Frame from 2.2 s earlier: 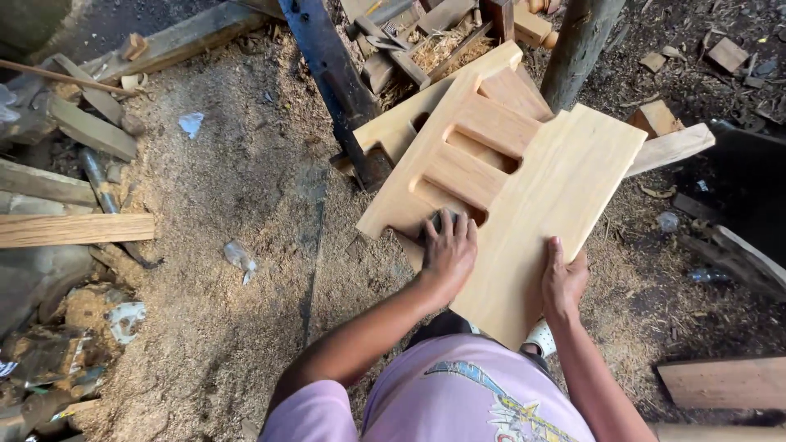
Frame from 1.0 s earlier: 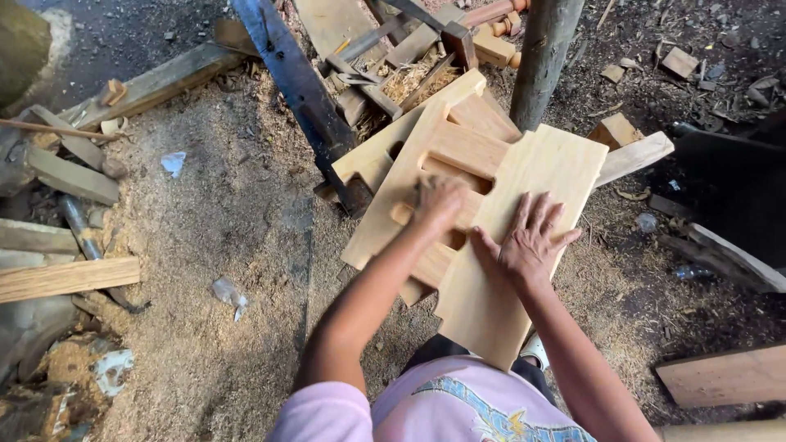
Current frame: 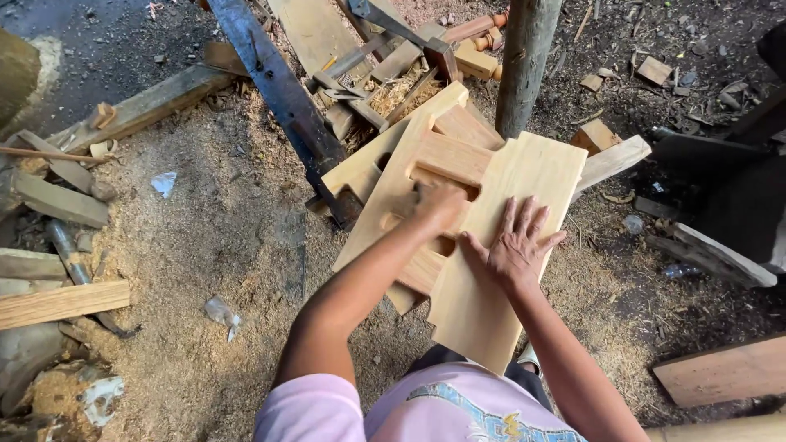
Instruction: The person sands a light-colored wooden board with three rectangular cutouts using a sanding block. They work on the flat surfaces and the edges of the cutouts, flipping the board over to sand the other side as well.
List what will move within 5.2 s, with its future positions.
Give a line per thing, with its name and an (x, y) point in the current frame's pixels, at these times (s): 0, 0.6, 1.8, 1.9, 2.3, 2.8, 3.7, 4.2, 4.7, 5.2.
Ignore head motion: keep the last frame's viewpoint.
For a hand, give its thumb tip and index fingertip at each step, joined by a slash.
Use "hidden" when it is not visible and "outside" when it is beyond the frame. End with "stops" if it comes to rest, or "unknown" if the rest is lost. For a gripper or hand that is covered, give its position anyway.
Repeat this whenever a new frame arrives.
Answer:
gray sandpaper pad: (420, 192) (435, 209) (401, 189) (407, 192) (423, 196) (403, 173) (431, 206) (394, 185) (426, 199) (423, 170)
left hand: (452, 202)/(452, 205) (464, 229)/(454, 192) (442, 216)/(439, 179) (443, 212)/(440, 180) (438, 203)/(440, 207) (456, 195)/(453, 199) (454, 225)/(450, 188) (435, 198)/(434, 178) (451, 211)/(449, 193) (460, 190)/(452, 186)

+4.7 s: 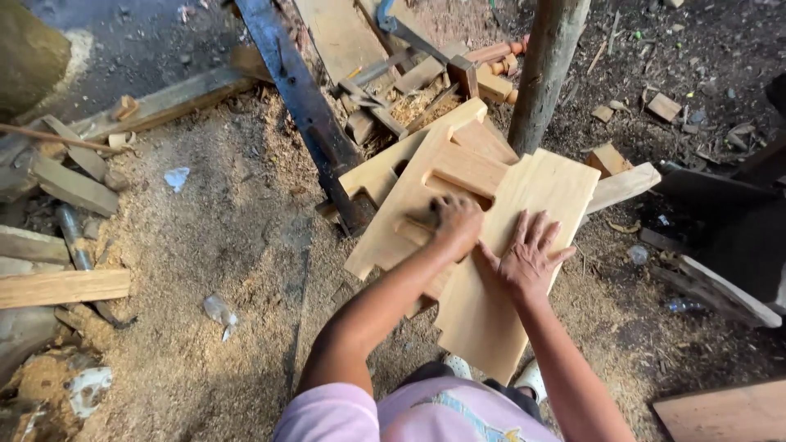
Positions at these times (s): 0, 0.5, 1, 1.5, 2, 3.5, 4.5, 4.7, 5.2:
light wooden board with slot cutouts: (478, 243) (478, 238) (478, 238) (470, 245) (457, 241) (474, 242) stops
gray sandpaper pad: (441, 206) (440, 178) (432, 183) (433, 207) (410, 194) (441, 152) (434, 143) (465, 168) (444, 153)
left hand: (464, 220)/(463, 202) (474, 201)/(467, 196) (474, 200)/(471, 203) (462, 216)/(460, 207) (440, 214)/(443, 193) (471, 158)/(478, 155) (467, 165)/(477, 154) (483, 179)/(491, 177) (478, 169)/(474, 173)
right hand: (477, 240)/(531, 208) (475, 238)/(531, 206) (477, 240)/(530, 207) (474, 244)/(527, 212) (466, 242)/(522, 209) (503, 241)/(533, 215) (497, 241)/(532, 215) stops

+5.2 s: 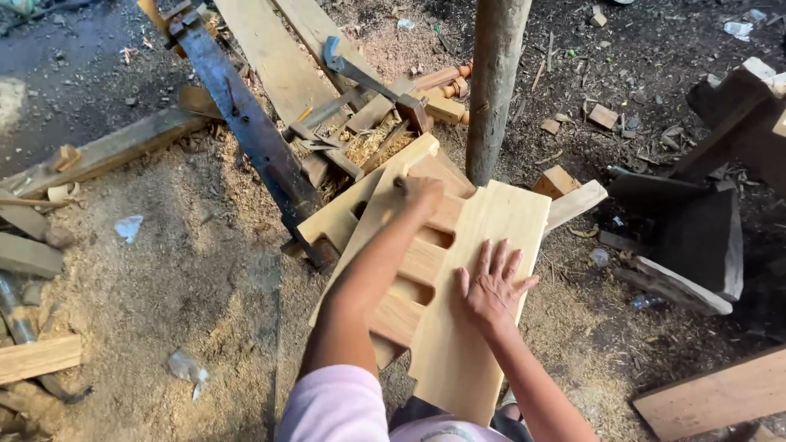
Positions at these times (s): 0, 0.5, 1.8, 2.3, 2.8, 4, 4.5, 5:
light wooden board with slot cutouts: (438, 277) (439, 280) (438, 279) (439, 272) (441, 276) (443, 268) (455, 262) (444, 266)
gray sandpaper pad: (403, 183) (423, 199) (431, 194) (399, 180) (435, 204) (401, 190) (324, 302) (327, 306)
left hand: (438, 195)/(435, 200) (446, 199)/(444, 201) (461, 194)/(460, 197) (441, 203)/(439, 193) (449, 207)/(448, 188) (431, 194)/(436, 182) (343, 314)/(347, 277) (346, 312)/(347, 284)
right hand: (461, 268)/(491, 240) (460, 269)/(489, 240) (461, 268)/(491, 240) (461, 265)/(492, 238) (463, 266)/(493, 238) (460, 262)/(490, 233) (466, 264)/(490, 235) (410, 331)/(410, 292)

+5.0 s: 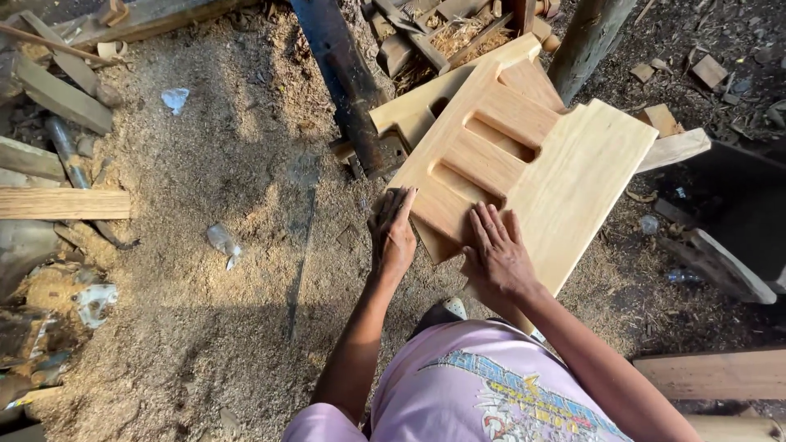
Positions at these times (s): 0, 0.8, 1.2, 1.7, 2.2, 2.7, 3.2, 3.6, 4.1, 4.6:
light wooden board with slot cutouts: (518, 187) (505, 204) (506, 198) (524, 199) (531, 196) (529, 217) (518, 191) (485, 207) (473, 210) (447, 212)
gray sandpaper pad: (384, 206) (353, 248) (360, 178) (369, 191) (371, 232) (364, 196) (408, 129) (410, 143) (407, 141) (450, 114)
left hand: (403, 217)/(410, 188) (340, 250)/(343, 235) (348, 181)/(355, 170) (369, 192)/(356, 183) (372, 235)/(358, 230) (372, 201)/(360, 196) (415, 142)/(402, 114) (419, 155)/(412, 119) (425, 154)/(428, 128) (469, 123)/(482, 107)
right hand: (466, 247)/(474, 208) (582, 136)/(612, 116) (604, 164)/(639, 165) (631, 244)/(641, 261) (648, 197)/(645, 219) (626, 267)/(609, 274) (548, 267)/(532, 279) (461, 304)/(454, 312) (558, 261)/(543, 274) (512, 288)/(500, 301)

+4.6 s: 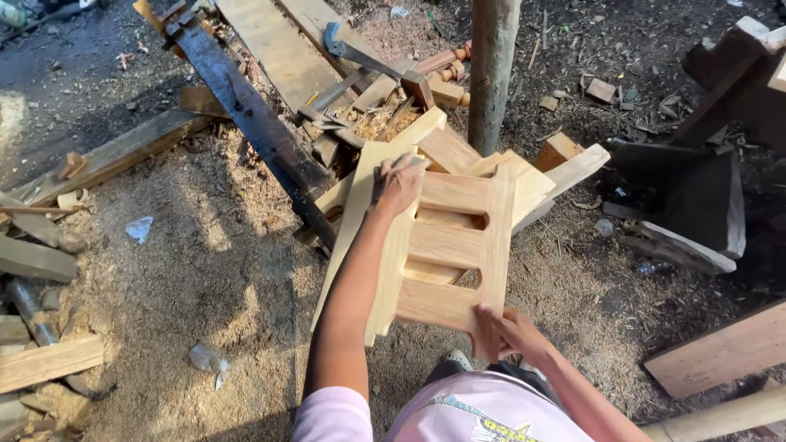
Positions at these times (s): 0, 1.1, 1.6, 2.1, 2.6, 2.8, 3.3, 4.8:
light wooden board with slot cutouts: (418, 249) (429, 235) (432, 232) (432, 229) (432, 233) (431, 231) (432, 229) (439, 233)
gray sandpaper pad: (399, 168) (437, 173) (462, 184) (428, 169) (461, 184) (441, 179) (455, 177) (454, 167)
left hand: (416, 172)/(424, 157) (469, 185)/(470, 168) (462, 175)/(460, 180) (462, 175)/(462, 178) (482, 175)/(479, 182) (477, 170)/(476, 176) (476, 184)/(477, 179) (459, 184)/(452, 177)
right hand: (490, 302)/(485, 318) (463, 253)/(509, 210) (462, 249)/(508, 208) (463, 250)/(509, 207) (462, 251)/(508, 208) (462, 249)/(509, 206) (465, 250)/(511, 207) (468, 249)/(516, 206)

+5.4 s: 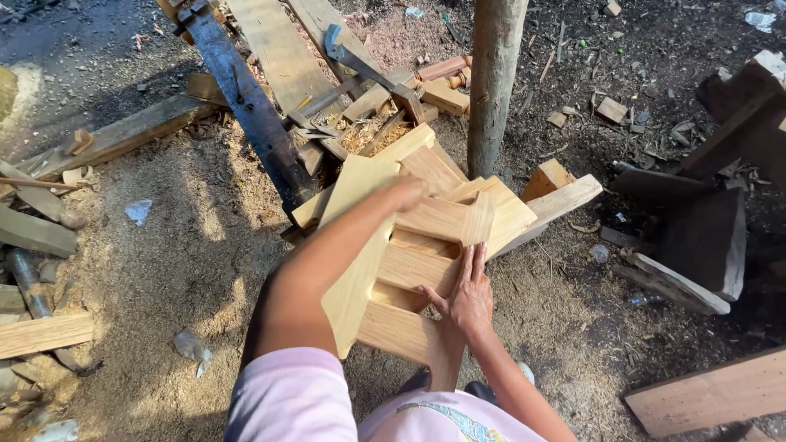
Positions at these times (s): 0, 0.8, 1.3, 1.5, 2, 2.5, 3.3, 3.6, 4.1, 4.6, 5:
gray sandpaper pad: (415, 187) (430, 200) (428, 195) (414, 186) (420, 196) (416, 196) (414, 191) (421, 202) (420, 199) (450, 205) (452, 206)
left hand: (414, 196)/(419, 193) (416, 200)/(420, 199) (422, 203)/(421, 205) (418, 200)/(416, 205) (417, 203)/(435, 196) (415, 200)/(420, 201) (438, 208)/(436, 190) (445, 211)/(444, 189) (439, 207)/(444, 204) (455, 208)/(478, 200) (461, 216)/(470, 208)

